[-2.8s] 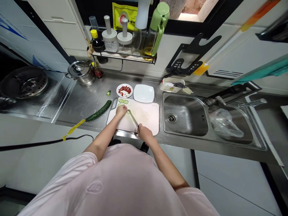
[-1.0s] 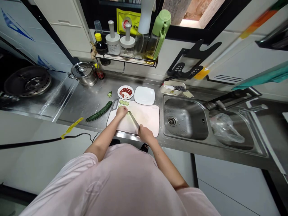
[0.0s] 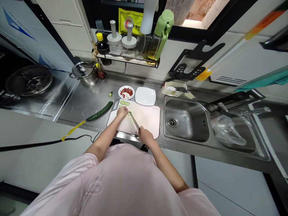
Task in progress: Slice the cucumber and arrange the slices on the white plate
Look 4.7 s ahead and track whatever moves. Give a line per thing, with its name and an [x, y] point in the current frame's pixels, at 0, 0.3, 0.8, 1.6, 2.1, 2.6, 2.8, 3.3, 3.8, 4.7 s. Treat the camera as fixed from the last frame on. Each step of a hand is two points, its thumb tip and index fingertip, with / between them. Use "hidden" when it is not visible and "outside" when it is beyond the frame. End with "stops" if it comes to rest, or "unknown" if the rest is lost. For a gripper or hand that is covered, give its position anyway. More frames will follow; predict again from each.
kitchen knife with black handle: [136, 124] [136, 123] [138, 126] [143, 125] stops
round cucumber slice: [130, 113] [130, 113] [130, 114] [130, 113] [130, 114] [121, 109] [121, 109] [121, 109] [121, 109] hidden
left hand: [128, 112]/[128, 111] [128, 112]/[128, 111] [127, 112]/[128, 112] [130, 114]/[130, 112] [129, 113]/[128, 114] [119, 109]/[119, 109] [119, 109]/[119, 109] [118, 109]/[119, 110] [120, 108]/[120, 107] [128, 104]/[129, 102]
right hand: [140, 132]/[140, 131] [139, 132]/[140, 131] [142, 135]/[142, 135] [146, 134]/[147, 134] stops

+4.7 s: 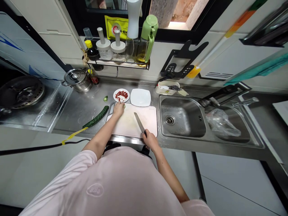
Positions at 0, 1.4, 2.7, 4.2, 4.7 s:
kitchen knife with black handle: [141, 125] [137, 127] stops
left hand: [124, 107]/[125, 105] [127, 114]/[126, 113] stops

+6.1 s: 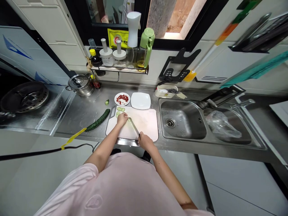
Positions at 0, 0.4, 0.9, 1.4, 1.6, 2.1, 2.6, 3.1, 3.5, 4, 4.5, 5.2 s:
kitchen knife with black handle: [135, 128] [136, 130] [137, 131] [138, 132] [140, 130] [144, 127] stops
round cucumber slice: [129, 119] [130, 119] [130, 119] [130, 120] [130, 120] [130, 120] [130, 120] [121, 118] [118, 116] [118, 117] hidden hidden
left hand: [128, 118]/[127, 116] [128, 118]/[127, 116] [128, 118]/[127, 117] [128, 118]/[127, 116] [128, 118]/[127, 116] [129, 120]/[129, 117] [129, 119]/[129, 119] [121, 119]/[120, 118] [116, 118]/[116, 118] [115, 118]/[116, 118] [117, 116]/[116, 113] [124, 110]/[125, 109]
right hand: [140, 137]/[140, 137] [141, 139]/[141, 140] [142, 142]/[142, 142] [141, 142]/[142, 143] [142, 140]/[143, 141] [145, 136]/[147, 136] stops

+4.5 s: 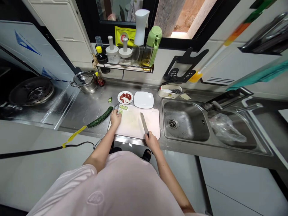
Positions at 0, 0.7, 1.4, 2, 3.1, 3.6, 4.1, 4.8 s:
kitchen knife with black handle: [144, 125] [145, 125] [144, 125] [140, 127] [138, 127] [137, 126] [137, 125] [138, 128]
left hand: [120, 114]/[119, 110] [127, 108]/[127, 107] [130, 115]/[130, 115] stops
right hand: [146, 135]/[147, 135] [146, 134]/[147, 135] [146, 134]/[147, 134] [143, 135]/[144, 136] [142, 137]/[142, 137] [141, 134]/[141, 134] [141, 134]/[140, 134] [142, 138]/[142, 138]

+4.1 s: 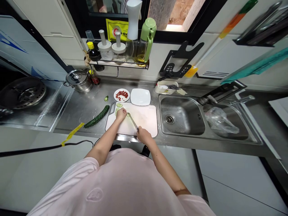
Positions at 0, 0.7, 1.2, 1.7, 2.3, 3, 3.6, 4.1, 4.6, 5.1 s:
kitchen knife with black handle: [134, 123] [136, 126] [134, 124] [134, 124] [134, 124] [135, 125] [137, 128] [137, 129] [139, 123] [144, 122]
right hand: [138, 131]/[138, 131] [140, 135]/[140, 136] [139, 133]/[138, 133] [138, 132]/[138, 132] [138, 132]/[138, 132] [140, 135]/[139, 135] [141, 138]/[141, 138] [141, 138]/[141, 138] [142, 133]/[143, 134] [145, 131]/[147, 132]

